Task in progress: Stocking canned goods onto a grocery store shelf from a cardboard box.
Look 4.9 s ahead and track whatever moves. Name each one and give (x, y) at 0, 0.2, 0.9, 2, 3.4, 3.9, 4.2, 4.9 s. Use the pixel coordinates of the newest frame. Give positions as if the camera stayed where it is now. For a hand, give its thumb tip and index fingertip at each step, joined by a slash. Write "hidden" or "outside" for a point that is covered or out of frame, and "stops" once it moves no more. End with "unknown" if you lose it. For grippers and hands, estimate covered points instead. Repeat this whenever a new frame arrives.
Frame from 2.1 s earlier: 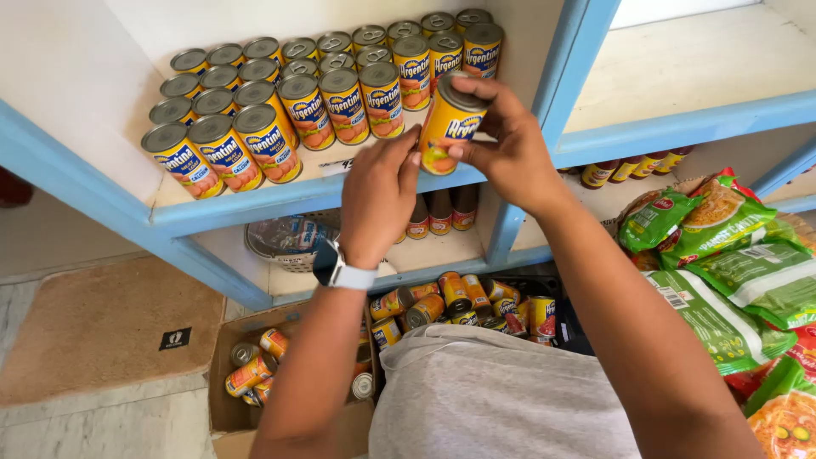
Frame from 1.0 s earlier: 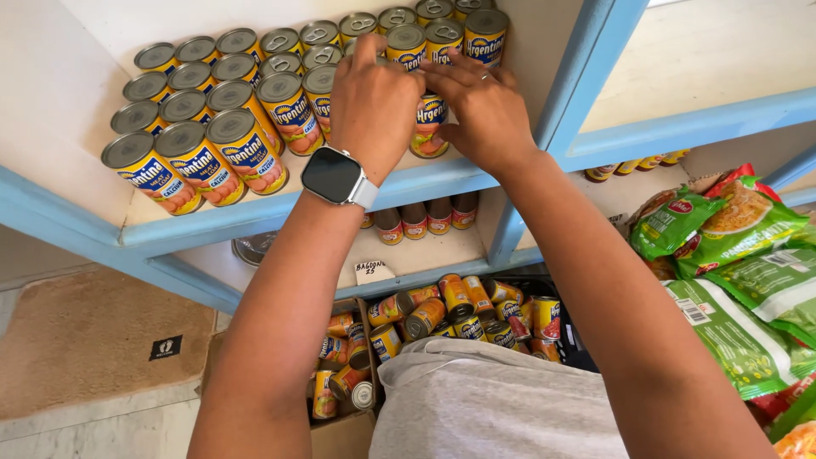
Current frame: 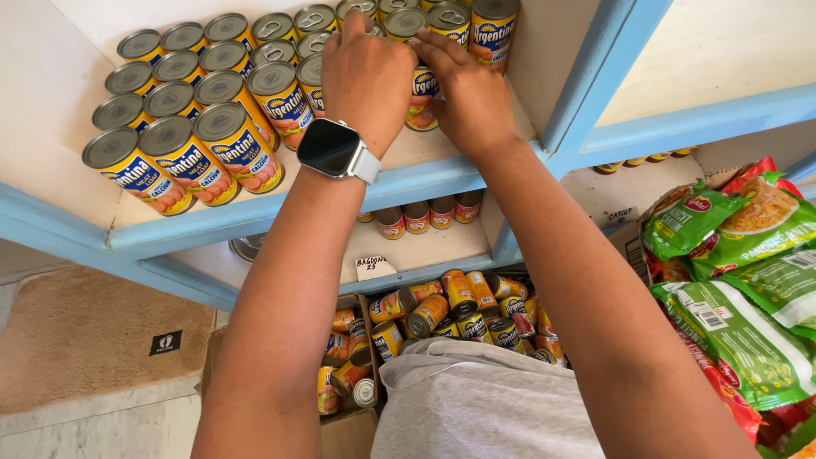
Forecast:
yellow Argentina meat loaf can: hidden hidden hidden hidden (417, 170) (465, 101) (459, 105) (451, 94)
left hand: (400, 62)/(400, 63) (405, 60)/(405, 63) (400, 61)/(400, 63) (327, 337)/(313, 331) (422, 192)/(406, 85) (460, 66)/outside (450, 64)/(451, 24) (450, 27)/(441, 27)
right hand: (436, 106)/(415, 45) (433, 103)/(415, 44) (431, 115)/(425, 45) (348, 346)/(332, 325) (438, 192)/(397, 153) (470, 91)/(459, 43) (469, 92)/(460, 54) (473, 49)/(477, 48)

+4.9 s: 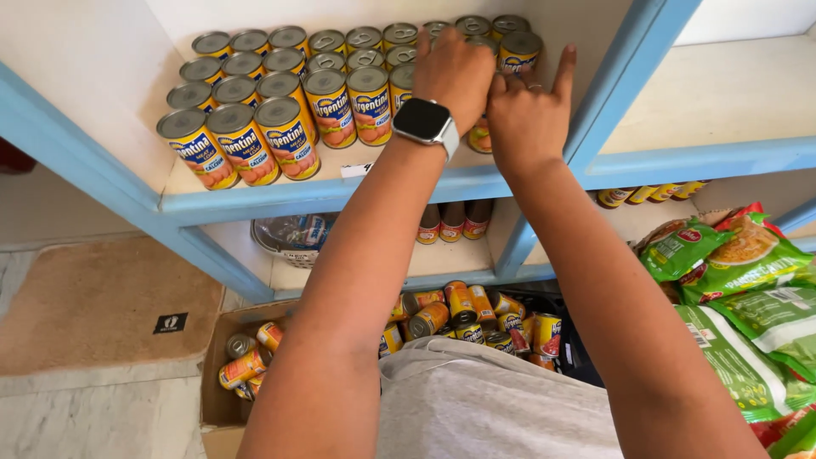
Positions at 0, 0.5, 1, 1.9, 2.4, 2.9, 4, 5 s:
yellow Argentina meat loaf can: (481, 128) (484, 122) (492, 123) (492, 111) (489, 88) stops
left hand: (486, 73)/(478, 73) (494, 74)/(486, 75) (495, 73)/(489, 78) (409, 247)/(426, 239) (261, 390)/(261, 378) (259, 378)/(263, 357) (279, 382)/(263, 356) (456, 179)/(446, 155)
right hand: (503, 93)/(507, 93) (503, 95)/(506, 69) (500, 122)/(509, 84) (492, 127)/(504, 82) (347, 294)/(333, 290) (333, 383)/(319, 353) (339, 403)/(325, 388) (463, 199)/(469, 134)

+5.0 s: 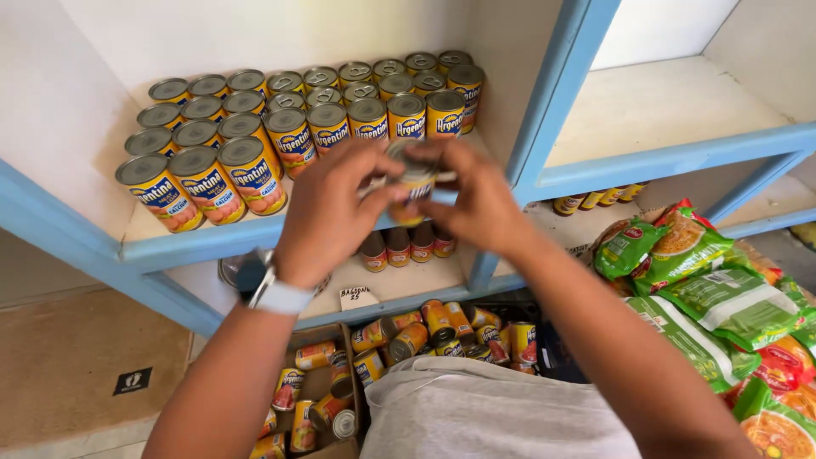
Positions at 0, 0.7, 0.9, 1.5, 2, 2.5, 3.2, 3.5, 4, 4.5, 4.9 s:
yellow Argentina meat loaf can: (445, 116) (445, 116) (445, 116) (445, 116) (445, 116) (430, 139) (433, 144) (435, 144) (437, 143) (435, 141) (436, 136)
yellow Argentina meat loaf can: (411, 182) (453, 148) (453, 149) (458, 139) (452, 139) (455, 140) stops
left hand: (403, 189)/(392, 168) (457, 141)/(446, 130) (451, 132)/(450, 126) (445, 172)/(452, 165) (432, 128)/(433, 123) (445, 124)/(429, 97) (440, 128)/(431, 110) (443, 126)/(436, 111) (445, 127)/(439, 107) (434, 105)/(431, 108) (432, 100)/(429, 103)
right hand: (414, 207)/(412, 149) (467, 146)/(470, 118) (467, 133)/(474, 125) (479, 117)/(480, 127) (471, 107)/(472, 112) (469, 104)/(469, 106) (469, 104)/(473, 109) (469, 104)/(472, 106) (471, 106)/(470, 106) (479, 116)/(479, 123) (478, 118)/(479, 120)

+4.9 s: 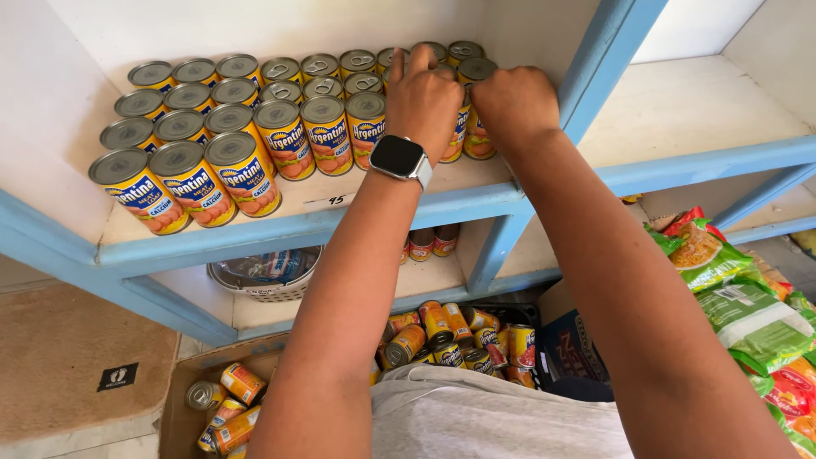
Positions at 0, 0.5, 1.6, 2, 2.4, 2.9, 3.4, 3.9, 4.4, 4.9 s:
yellow Argentina meat loaf can: (454, 133) (455, 132) (438, 131) (432, 130) (432, 130) (432, 130) (432, 130) (432, 130) (455, 120) (459, 131)
yellow Argentina meat loaf can: (479, 133) (480, 133) (451, 128) (451, 128) (451, 128) (451, 128) (451, 128) (472, 127) (486, 127) (490, 130)
left hand: (449, 89)/(445, 91) (450, 95)/(453, 100) (148, 125)/(140, 99) (183, 132)/(163, 106) (302, 147)/(280, 111) (301, 153)/(291, 116) (383, 140)/(374, 102) (387, 142)/(385, 99) (451, 126)/(448, 108) (469, 124)/(453, 95)
right hand: (498, 112)/(498, 113) (498, 106)/(496, 107) (381, 131)/(360, 95) (305, 144)/(276, 100) (342, 147)/(321, 96) (338, 144)/(318, 97) (420, 139)/(406, 87) (426, 134)/(420, 112) (510, 105)/(503, 101) (496, 124)/(501, 118)

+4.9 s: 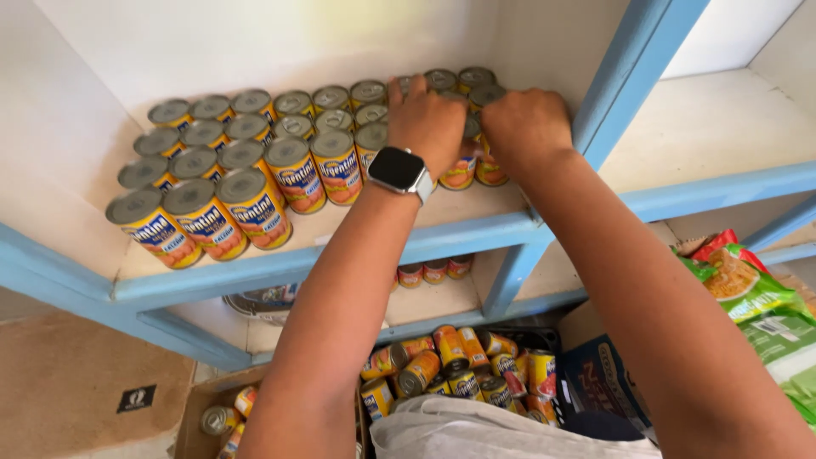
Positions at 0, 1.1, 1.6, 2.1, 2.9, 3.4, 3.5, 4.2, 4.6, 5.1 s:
yellow Argentina can with red meat picture: (288, 412) (288, 412) (288, 412) (288, 412) (288, 412) (302, 413) (297, 419) (295, 418) (350, 161) (274, 134)
left hand: (472, 148)/(455, 119) (398, 161)/(399, 115) (373, 158)/(377, 136) (298, 339)/(294, 298) (279, 436)/(278, 419) (316, 423)/(287, 402) (313, 426)/(288, 412) (321, 423)/(269, 373) (375, 182)/(330, 69) (288, 139)/(257, 73)
right hand: (501, 146)/(506, 140) (500, 140)/(499, 142) (502, 137)/(501, 139) (410, 226)/(407, 213) outside outside outside/(335, 458) (327, 431)/(290, 386) (371, 190)/(351, 92) (293, 164)/(264, 90)

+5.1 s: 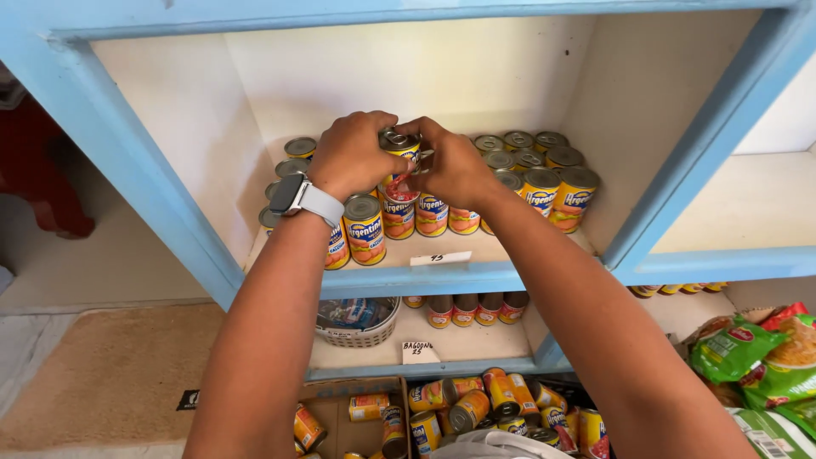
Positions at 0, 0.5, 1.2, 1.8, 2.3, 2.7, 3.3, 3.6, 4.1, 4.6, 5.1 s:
yellow Argentina can with red meat picture: (400, 163) (388, 147) (399, 145) (397, 144) (417, 145) (422, 144) (385, 172) hidden hidden hidden hidden
orange-yellow labelled can: outside outside outside outside outside outside outside outside outside (372, 455) (345, 445)
left hand: (408, 169)/(393, 122) (399, 148)/(386, 109) (407, 144)/(400, 114) (402, 144)/(397, 115) (422, 144)/(418, 115) (423, 142)/(420, 113) (398, 258)/(394, 211) (330, 420)/(334, 391) outside/(340, 456) outside/(369, 449) (338, 453)/(326, 449)
right hand: (406, 188)/(398, 133) (394, 162)/(393, 118) (399, 158)/(406, 117) (402, 160)/(406, 116) (417, 162)/(424, 118) (419, 160)/(430, 117) (401, 248)/(409, 210) (356, 422)/(337, 392) (376, 458)/(366, 442) (381, 458)/(371, 440) (382, 454)/(365, 427)

